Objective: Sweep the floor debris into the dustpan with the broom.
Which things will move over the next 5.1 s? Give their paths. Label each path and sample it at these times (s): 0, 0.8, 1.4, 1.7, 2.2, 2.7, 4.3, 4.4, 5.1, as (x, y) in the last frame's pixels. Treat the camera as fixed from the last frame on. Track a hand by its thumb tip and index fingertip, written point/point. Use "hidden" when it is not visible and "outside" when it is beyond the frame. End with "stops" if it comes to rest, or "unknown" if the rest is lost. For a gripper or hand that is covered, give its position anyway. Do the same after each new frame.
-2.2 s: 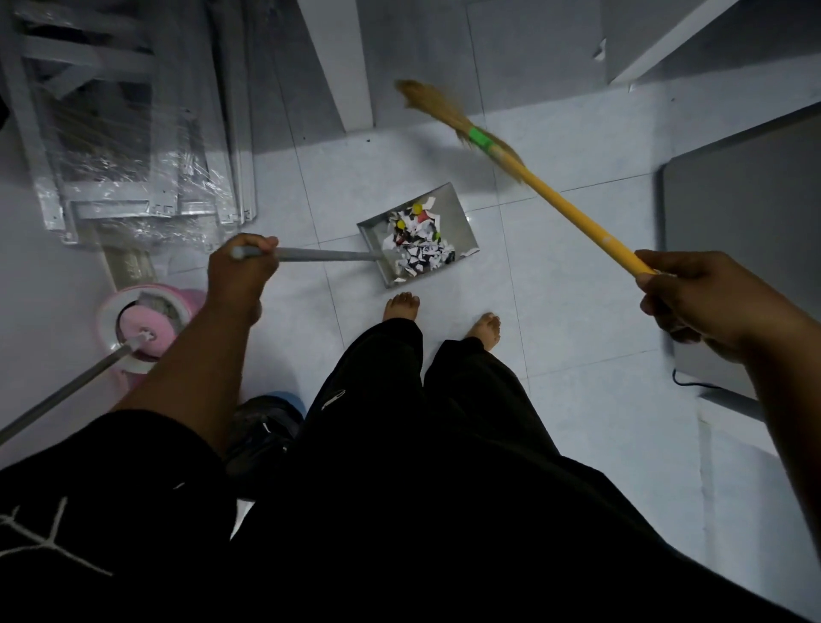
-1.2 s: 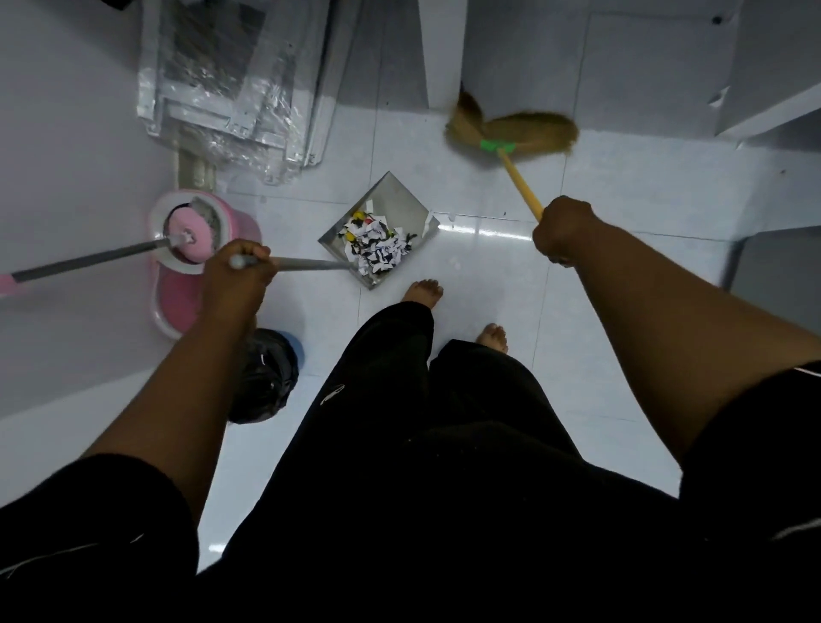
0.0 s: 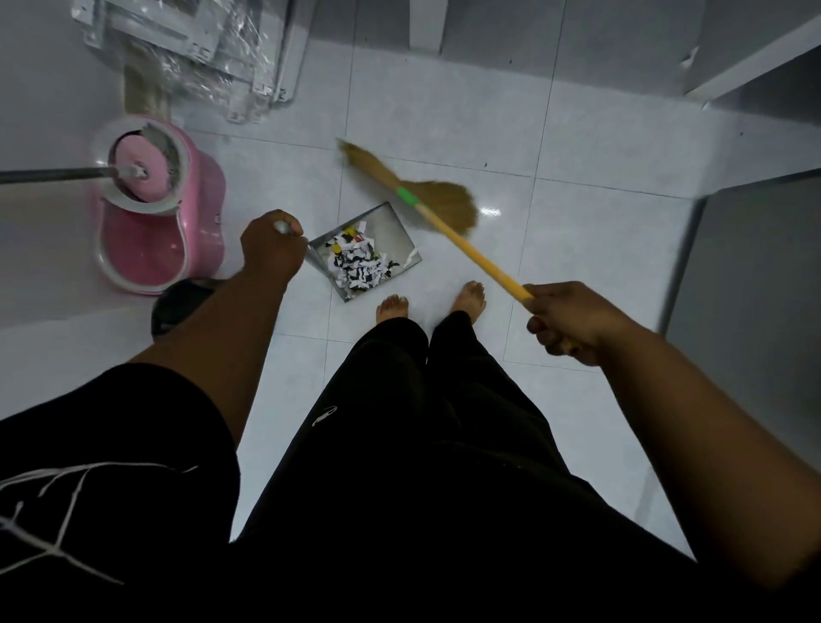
yellow-handled straw broom: (427, 213) (387, 247) (520, 120) (665, 34) outside outside outside outside outside
long-handled metal dustpan: (366, 252) (348, 260) (403, 207) (501, 117) outside outside outside outside outside
pile of paper scraps: (357, 259) (341, 269) (394, 216) (490, 127) outside outside outside outside outside
left hand: (297, 241)/(300, 235) (293, 267)/(288, 259) (341, 181)/(338, 186) (434, 84)/(421, 86) outside outside outside outside outside
right hand: (532, 305)/(515, 298) (500, 339)/(483, 325) (639, 286)/(626, 259) (754, 203)/(739, 177) outside outside (810, 35)/(815, 10) (773, 8)/outside (666, 116)/(668, 107)

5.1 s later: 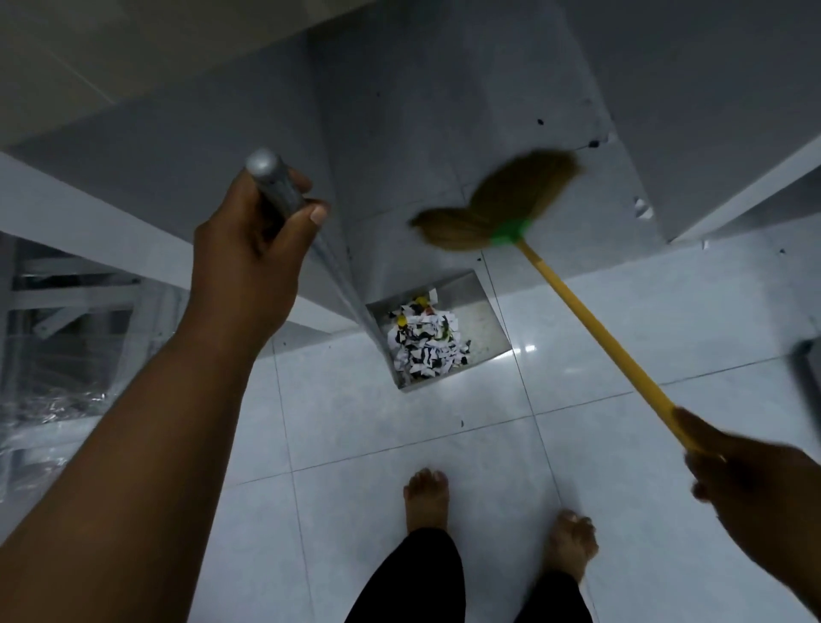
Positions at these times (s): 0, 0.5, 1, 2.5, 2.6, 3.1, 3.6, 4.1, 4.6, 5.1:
yellow-handled straw broom: (526, 251) (373, 110) (471, 130) (665, 320) (702, 350) outside outside outside outside outside
long-handled metal dustpan: (436, 330) (435, 311) (445, 302) (500, 337) (505, 342) (629, 400) (726, 403) (647, 345) (600, 329) (578, 359)
pile of paper scraps: (426, 340) (425, 320) (435, 312) (486, 349) (489, 355) (609, 417) (703, 424) (627, 360) (582, 341) (560, 371)
left hand: (319, 204)/(307, 182) (328, 205)/(318, 184) (343, 214)/(328, 197) (359, 268)/(353, 256) (373, 289)/(369, 279) (433, 320)/(434, 295) (524, 328)/(528, 299) (484, 254)/(489, 224) (451, 236)/(469, 211) (436, 264)/(440, 238)
right hand: (678, 448)/(671, 413) (483, 182)/(473, 169) (561, 195)/(567, 192) outside/(788, 551) outside unknown

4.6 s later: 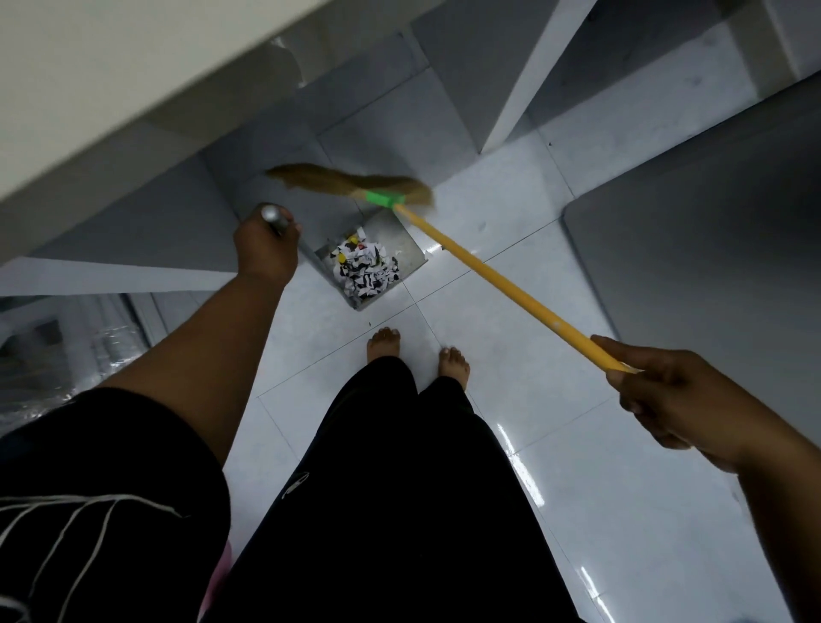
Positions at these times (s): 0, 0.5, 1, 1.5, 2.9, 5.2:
yellow-handled straw broom: (409, 214) (450, 264) (437, 244) (363, 266) (367, 258) (662, 31)
long-handled metal dustpan: (371, 259) (368, 275) (365, 283) (337, 306) (261, 346) (600, 72)
pile of paper scraps: (364, 267) (362, 282) (360, 292) (333, 314) (257, 357) (592, 78)
left hand: (290, 233)/(291, 224) (287, 249)/(284, 237) (273, 269)/(270, 258) (244, 305)/(236, 297) (187, 351)/(176, 351) (542, 104)/(554, 89)
right hand: (613, 368)/(591, 335) (538, 382)/(525, 363) (582, 407)/(569, 368) (538, 395)/(515, 366) (504, 361)/(487, 344) (673, 150)/(668, 140)

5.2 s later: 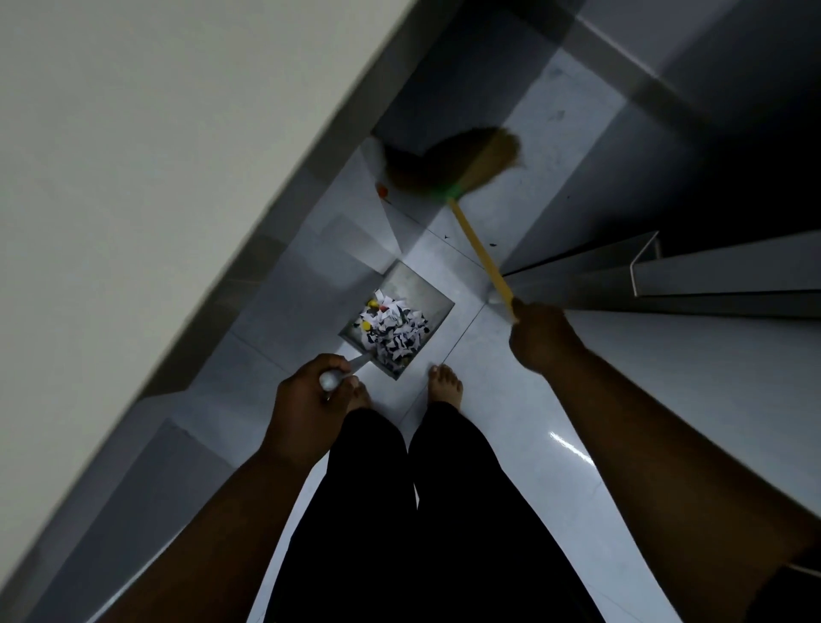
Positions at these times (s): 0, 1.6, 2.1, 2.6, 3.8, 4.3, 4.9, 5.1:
yellow-handled straw broom: (457, 209) (512, 140) (476, 180) (409, 256) (505, 209) (439, 222) (492, 175) (496, 174)
long-handled metal dustpan: (396, 319) (387, 303) (367, 331) (369, 340) (408, 320) (410, 328) (391, 347) (381, 363)
pile of paper scraps: (391, 329) (381, 311) (361, 341) (361, 352) (403, 330) (406, 338) (387, 358) (376, 374)
orange bottle cap: (382, 191) hidden hidden hidden hidden hidden (434, 273) (434, 273)
left hand: (351, 380)/(352, 372) (352, 367)/(351, 359) (341, 375)/(342, 371) (334, 376)/(337, 377) (347, 376)/(351, 373) (345, 380)/(350, 376) (325, 402)/(326, 396) (314, 423)/(312, 419)
right hand: (520, 324)/(517, 300) (440, 361)/(447, 347) unknown

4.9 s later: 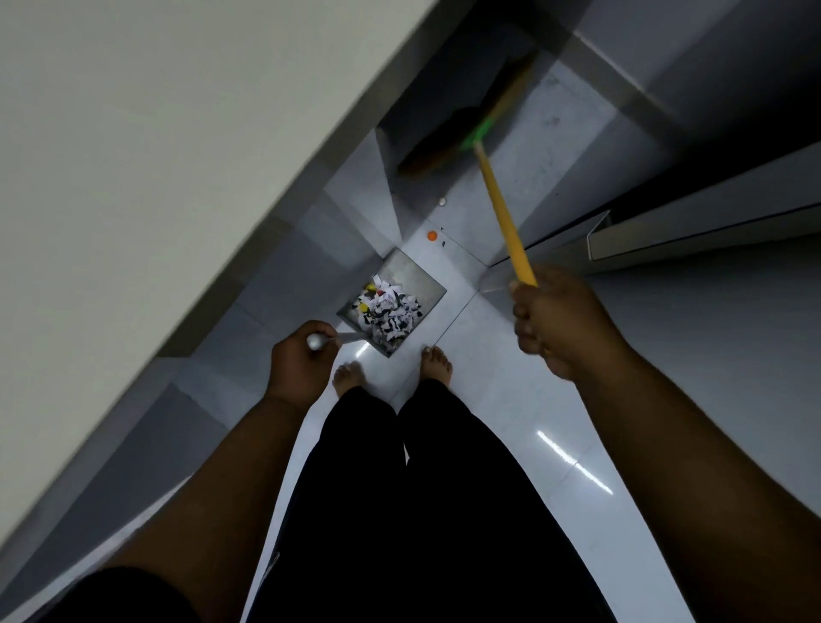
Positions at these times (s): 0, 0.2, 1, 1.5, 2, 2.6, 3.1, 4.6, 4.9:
yellow-handled straw broom: (481, 153) (487, 157) (376, 378) (350, 432) (322, 456) (334, 446) (280, 495) outside outside
long-handled metal dustpan: (391, 302) (382, 315) (266, 436) (265, 445) (254, 448) (236, 456) (226, 474) outside outside
pile of paper scraps: (387, 311) (377, 324) (261, 446) (256, 454) (246, 456) (227, 467) (219, 481) outside outside
orange bottle cap: (432, 236) (432, 236) (349, 360) (295, 439) (277, 445) (258, 452) (250, 463) (232, 595) outside
left hand: (333, 345)/(334, 339) (323, 362)/(321, 356) (210, 461)/(204, 465) (204, 448)/(207, 442) (195, 448)/(202, 442) (175, 465)/(177, 463) (163, 487)/(168, 484) outside outside
right hand: (512, 288)/(514, 290) (483, 244)/(478, 248) (401, 465)/(402, 477) (466, 543)/(456, 512) (408, 553)/(395, 551) (425, 560)/(423, 528) outside outside outside

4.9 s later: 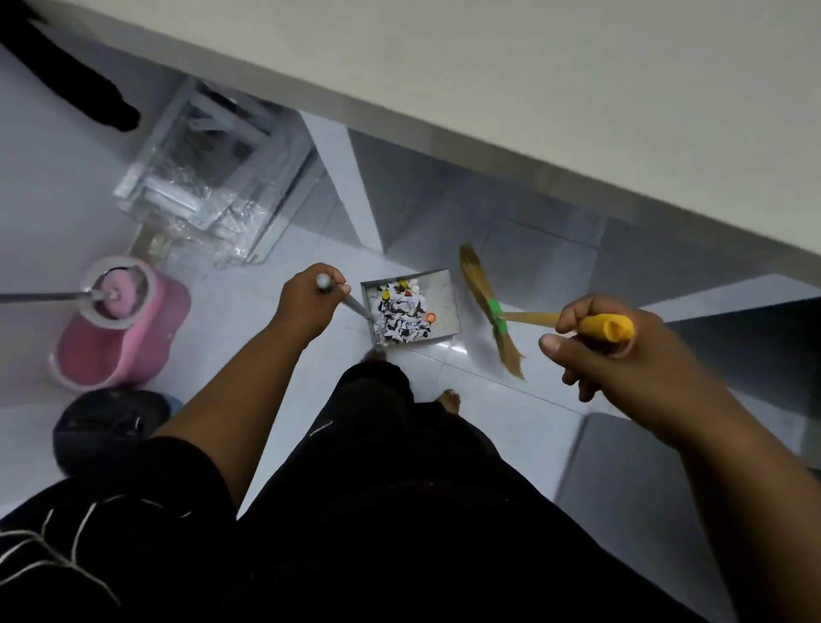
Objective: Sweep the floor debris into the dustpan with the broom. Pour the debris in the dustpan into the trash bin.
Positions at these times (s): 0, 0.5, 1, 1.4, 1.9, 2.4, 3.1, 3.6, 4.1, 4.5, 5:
yellow-handled straw broom: (512, 316) (360, 431) outside outside outside outside outside outside outside outside outside
long-handled metal dustpan: (410, 308) (294, 401) (95, 589) outside outside outside outside outside outside outside outside
pile of paper scraps: (402, 313) (284, 411) (93, 603) outside outside outside outside outside outside outside outside
orange bottle cap: (430, 317) (316, 403) (122, 574) outside outside outside outside hidden hidden hidden hidden
left hand: (344, 284)/(342, 284) (220, 391)/(218, 394) outside outside outside outside outside outside outside/(22, 523) (36, 542)/(62, 536) (87, 551)/(114, 551)
right hand: (542, 334)/(557, 336) (401, 406)/(402, 409) (152, 572)/(118, 590) outside outside outside outside outside outside outside outside

